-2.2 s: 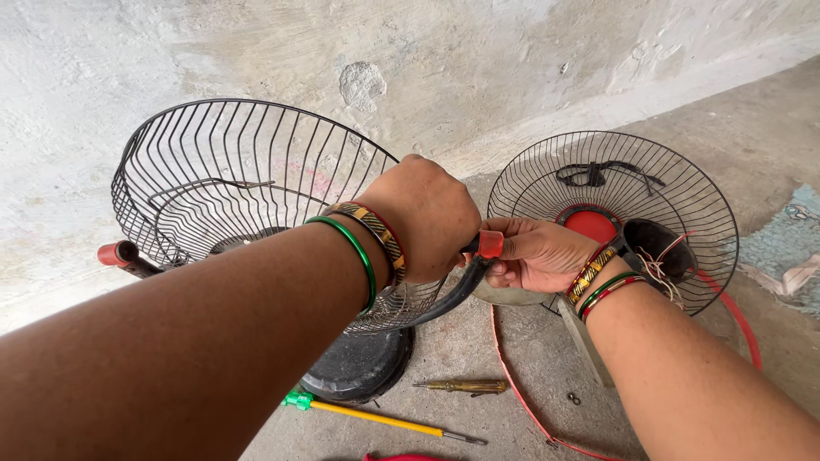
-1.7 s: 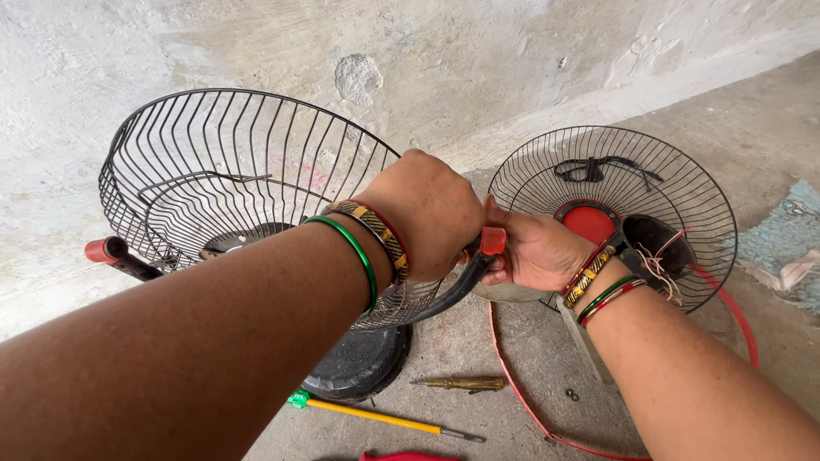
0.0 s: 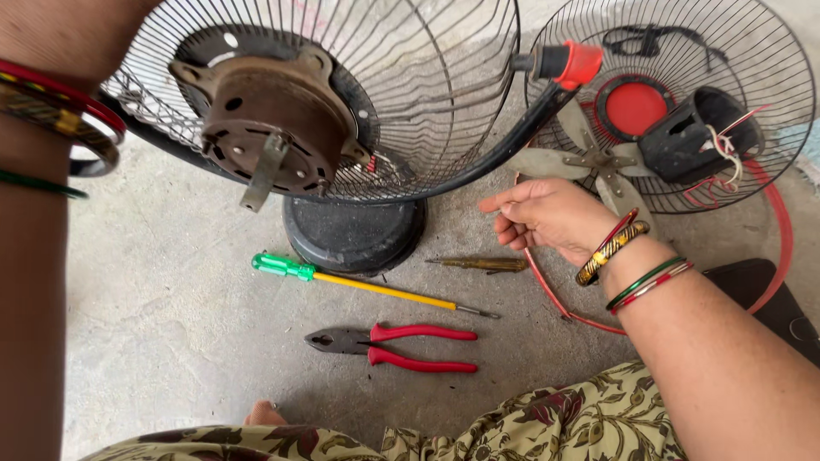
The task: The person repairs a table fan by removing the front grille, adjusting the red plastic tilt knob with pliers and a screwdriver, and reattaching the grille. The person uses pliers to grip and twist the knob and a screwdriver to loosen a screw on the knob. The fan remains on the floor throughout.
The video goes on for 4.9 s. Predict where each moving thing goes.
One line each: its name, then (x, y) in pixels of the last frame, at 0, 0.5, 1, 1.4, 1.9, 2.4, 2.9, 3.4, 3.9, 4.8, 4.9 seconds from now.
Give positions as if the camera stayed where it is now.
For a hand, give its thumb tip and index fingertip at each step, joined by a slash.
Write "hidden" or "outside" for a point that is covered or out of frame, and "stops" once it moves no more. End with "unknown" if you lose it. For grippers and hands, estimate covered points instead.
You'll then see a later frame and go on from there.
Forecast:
black table fan with rear wire grille and motor: hidden hidden (309, 107) (294, 84) (297, 103) (298, 91) (240, 75) (189, 51) (184, 37) (224, 16) (211, 15)
right hand: (503, 207)/(486, 213) (541, 260)/(544, 250) (588, 115)/(584, 86) (571, 116)/(536, 35) (551, 124)/(549, 71) (461, 241)/(480, 181) (224, 336)/(266, 289) (154, 303)/(201, 265) (180, 295)/(175, 264) (106, 241)/(106, 214) (99, 240)/(103, 222)

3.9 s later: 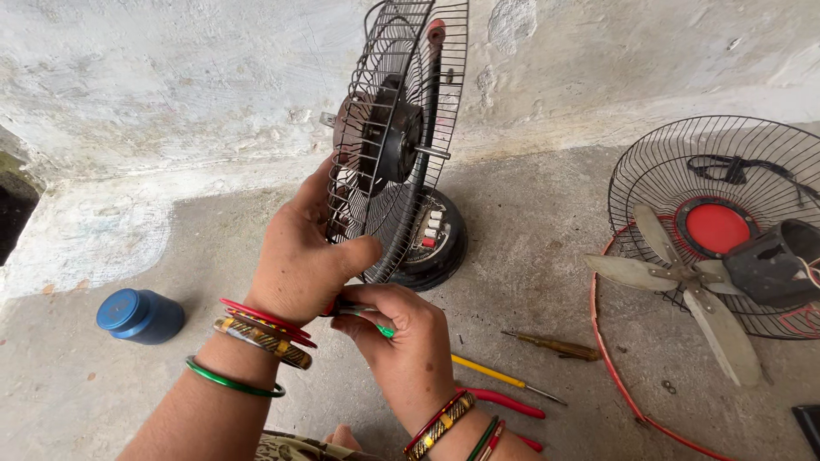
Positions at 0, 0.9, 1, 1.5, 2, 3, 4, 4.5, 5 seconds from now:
black table fan with rear wire grille and motor: (395, 154) (419, 142) (413, 141) (411, 142) (407, 142) (377, 135) (373, 138) (416, 144) (437, 163)
left hand: (373, 244)/(348, 157) (340, 222)/(359, 146) (339, 222)/(359, 146) (347, 222)/(357, 142) (362, 216)/(356, 148) (289, 267)/(283, 256) (308, 274)/(296, 238) (344, 239)/(332, 176) (305, 196)/(298, 164)
right hand: (338, 323)/(341, 299) (302, 273)/(306, 254) (299, 271)/(304, 259) (302, 280)/(316, 253) (307, 284)/(319, 267) (294, 229)/(289, 223) (313, 244)/(307, 227) (520, 77)/outside (593, 91)/(587, 86)

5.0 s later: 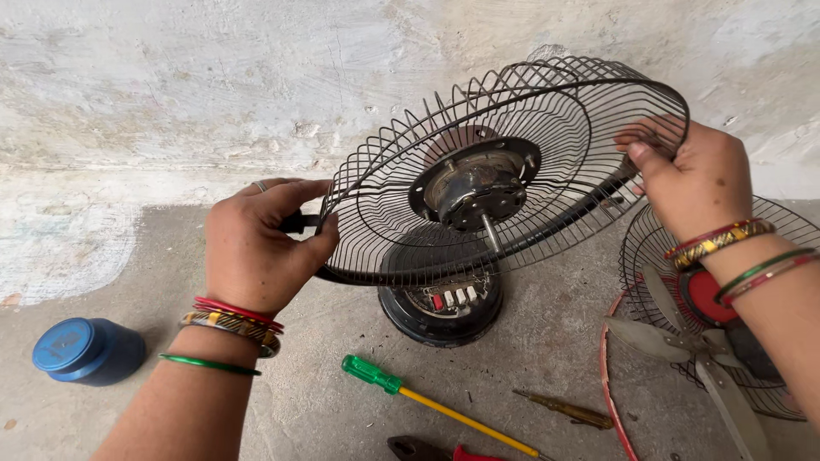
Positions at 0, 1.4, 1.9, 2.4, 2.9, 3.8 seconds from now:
black table fan with rear wire grille and motor: (471, 202) (477, 219) (476, 213) (468, 203) (458, 191) (460, 192)
left hand: (327, 224)/(323, 189) (306, 191)/(298, 161) (314, 194)/(305, 144) (280, 185)/(294, 144) (256, 163)/(275, 154) (290, 186)/(302, 176)
right hand: (633, 147)/(625, 141) (516, 220)/(576, 49) (573, 228)/(586, 47) (585, 205)/(616, 37) (283, 199)/(260, 148) (314, 199)/(325, 187)

